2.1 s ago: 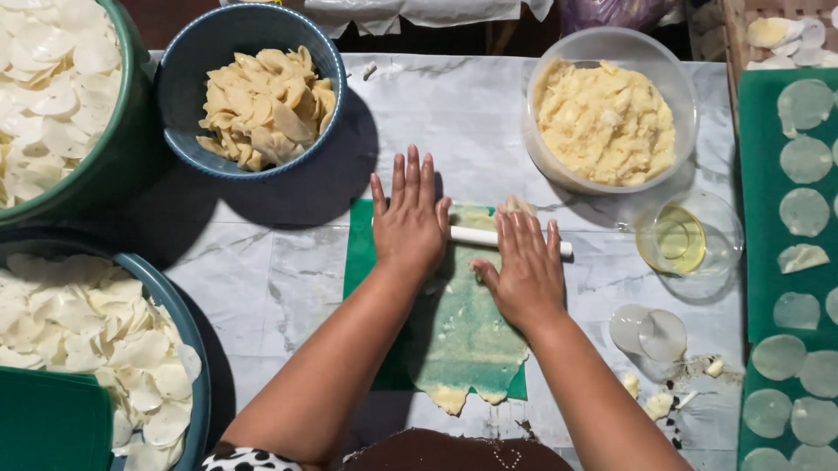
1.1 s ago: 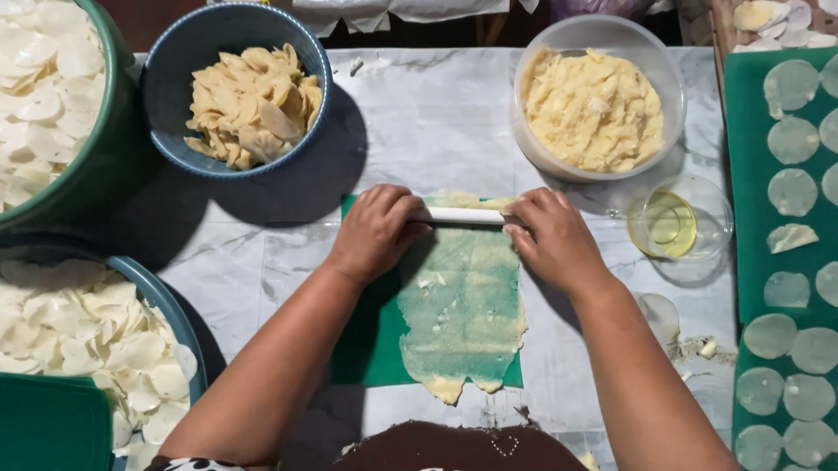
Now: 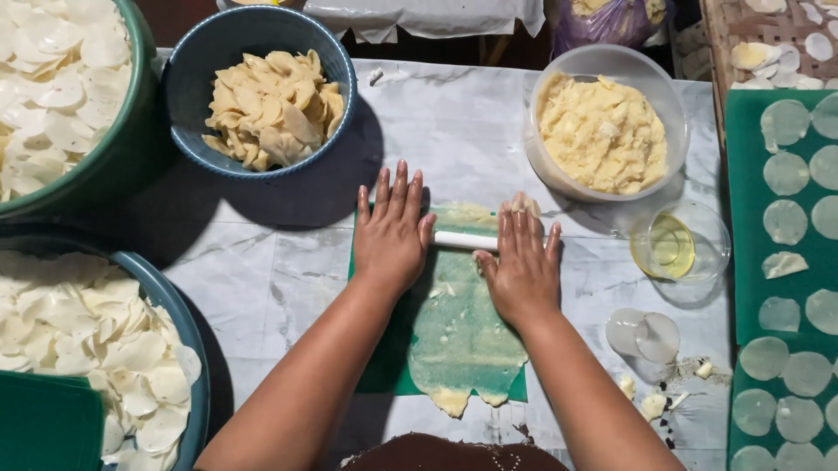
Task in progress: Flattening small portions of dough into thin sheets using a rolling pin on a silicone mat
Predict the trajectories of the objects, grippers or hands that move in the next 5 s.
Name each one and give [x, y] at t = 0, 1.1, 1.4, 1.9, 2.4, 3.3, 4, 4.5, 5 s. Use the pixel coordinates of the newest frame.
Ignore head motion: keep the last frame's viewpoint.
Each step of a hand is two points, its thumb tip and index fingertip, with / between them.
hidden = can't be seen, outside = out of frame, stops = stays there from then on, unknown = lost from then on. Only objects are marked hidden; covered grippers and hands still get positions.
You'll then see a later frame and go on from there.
white rolling pin: [461, 241] [447, 223] [442, 270] [445, 317] [452, 347] [558, 333] [574, 341] stops
ragged dough scrap: [652, 406] [652, 406] [652, 406] [652, 406] [652, 406] [652, 406] [652, 406] [681, 418] outside
left hand: [435, 215]/[418, 176] [413, 219]/[406, 199] [391, 277]/[400, 247] [411, 308]/[406, 264] [418, 334]/[409, 288] [393, 349]/[360, 304] [388, 350]/[361, 308] [395, 352]/[365, 316] [395, 354]/[367, 318]
right hand: [476, 253]/[504, 210] [486, 244]/[487, 222] [499, 291]/[485, 271] [470, 316]/[491, 274] [485, 351]/[499, 302] [556, 387]/[574, 348] [732, 392]/[715, 379] [674, 407]/[683, 399] outside/[626, 449]

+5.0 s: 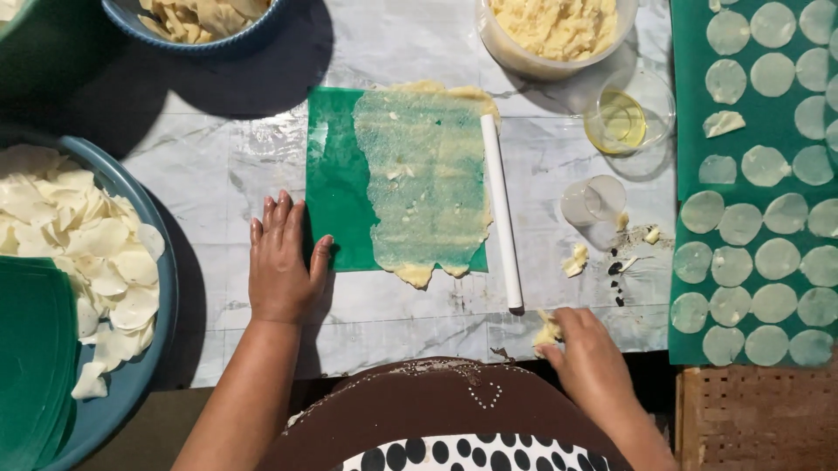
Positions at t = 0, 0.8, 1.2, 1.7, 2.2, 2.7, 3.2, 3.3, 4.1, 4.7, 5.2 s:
ragged dough scrap: [550, 328] [556, 274] [581, 278] [586, 259] stops
small dough scrap: [542, 339] [551, 275] [575, 278] [567, 269] [567, 269] hidden hidden hidden hidden hidden hidden
left hand: [332, 238]/[301, 202] [323, 234]/[299, 197] [323, 232]/[301, 195] [325, 230]/[303, 194] [326, 230]/[304, 191] [333, 240]/[309, 199] [336, 243]/[313, 202] [336, 245]/[311, 203] [538, 92]/[539, 48] [527, 69]/[533, 50] [441, 126]/[482, 81]
right hand: [545, 356]/[552, 321] [568, 281]/[560, 264] [604, 285]/[598, 265] [624, 220]/[621, 215] [643, 120]/[631, 118] outside outside outside outside outside outside

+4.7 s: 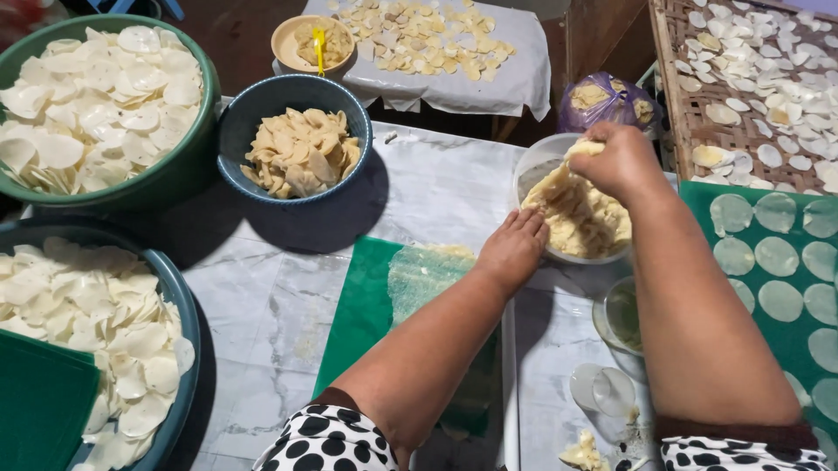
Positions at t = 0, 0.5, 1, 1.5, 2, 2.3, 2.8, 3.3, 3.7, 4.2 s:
white rolling pin: [509, 386] [509, 386] [509, 386] [509, 386] [484, 326] [393, 330] [391, 332] [399, 306] [400, 306] [392, 331]
lump of yellow dough: [585, 154] [552, 189] [368, 327] [372, 330] [344, 344] stops
left hand: [541, 241]/[547, 225] [453, 288]/[492, 258] [353, 341]/[360, 315] [376, 329]/[379, 307] [323, 311]/[328, 280] [370, 287]/[366, 251] [367, 301]/[359, 261] [367, 280]/[367, 245] [373, 280]/[368, 250] [364, 299]/[364, 261]
right hand: [572, 161]/[582, 146] [571, 207]/[565, 177] [379, 339]/[392, 324] [426, 369]/[429, 347] [513, 394]/[520, 357] [439, 347]/[427, 323] [428, 338]/[451, 307] [456, 330]/[445, 301] [451, 331]/[447, 307] [422, 355]/[440, 318]

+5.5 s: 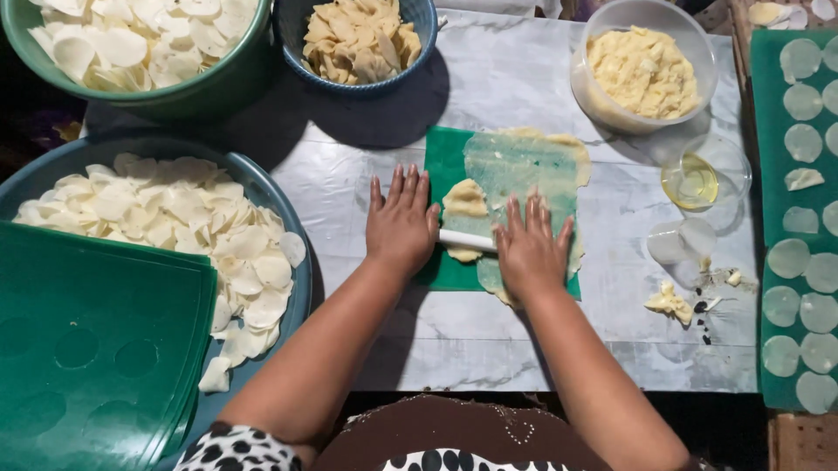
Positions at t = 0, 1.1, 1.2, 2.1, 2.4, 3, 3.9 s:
white rolling pin: [463, 239] [462, 255] [461, 251] [453, 214] [452, 206] [455, 225] [446, 237]
left hand: [439, 206]/[426, 175] [418, 242]/[415, 234] [425, 244]/[423, 234] [429, 209]/[421, 173] [429, 173]/[412, 144] [423, 198]/[410, 164] [415, 227]/[416, 199]
right hand: [494, 227]/[511, 198] [513, 274]/[510, 251] [507, 274]/[501, 258] [478, 234]/[494, 201] [499, 222]/[493, 200] [477, 245]/[496, 208] [474, 230]/[477, 218]

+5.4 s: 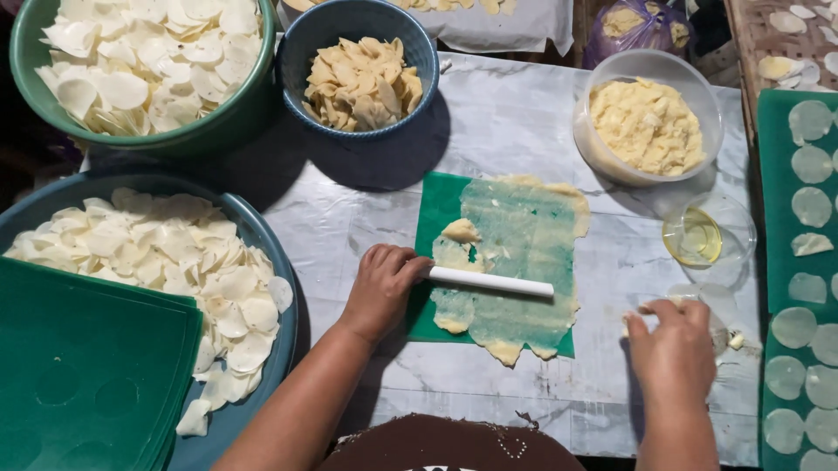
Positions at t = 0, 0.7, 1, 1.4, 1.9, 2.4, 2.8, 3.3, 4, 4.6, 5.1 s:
white rolling pin: [462, 277] [455, 253] [454, 248] [455, 243] [452, 257] [449, 256] [445, 238] [446, 239] [454, 213] [451, 236] [440, 267]
left hand: [418, 272]/[428, 263] [436, 232]/[420, 196] [418, 248]/[424, 236] [416, 252]/[429, 223] [421, 268]/[420, 233] [422, 260]/[420, 229] [420, 204]/[404, 178] [416, 255]/[421, 226] [431, 184]/[417, 177] [436, 210]/[423, 176] [421, 286]/[420, 251]
right hand: [630, 320]/[643, 312] [479, 243]/[494, 204] [508, 275]/[491, 249] [491, 270]/[498, 237] [490, 284]/[495, 255] [485, 272]/[489, 245] [480, 214]/[492, 190] [467, 257]/[479, 225] [474, 187]/[490, 161] [486, 217]/[502, 188] [488, 273]/[487, 260]

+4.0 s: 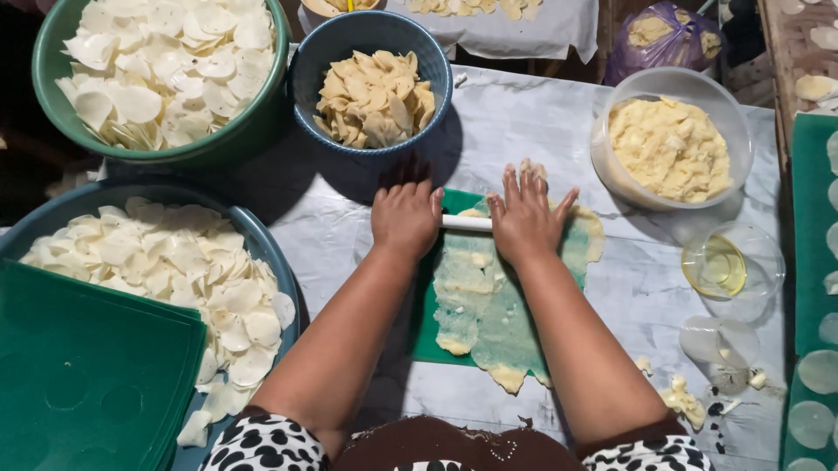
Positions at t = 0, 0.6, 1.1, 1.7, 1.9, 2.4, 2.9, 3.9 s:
white rolling pin: [466, 224] [462, 249] [450, 280] [449, 281] [448, 281] [455, 277] [452, 254] [455, 222]
small pale dough bit: hidden hidden [480, 264] [481, 256] [488, 251] [616, 380] [614, 349] [616, 258]
left hand: [444, 193]/[430, 184] [447, 223]/[435, 186] [429, 300]/[429, 264] [431, 299]/[431, 263] [431, 298]/[431, 262] [406, 282]/[425, 263] [403, 262]/[418, 244] [423, 225]/[431, 193]
right hand: [489, 199]/[507, 171] [499, 231]/[517, 201] [499, 289]/[499, 275] [481, 268]/[489, 259] [493, 255]/[497, 244] [616, 379]/[646, 369] [637, 354]/[626, 342] [622, 280]/[621, 254]

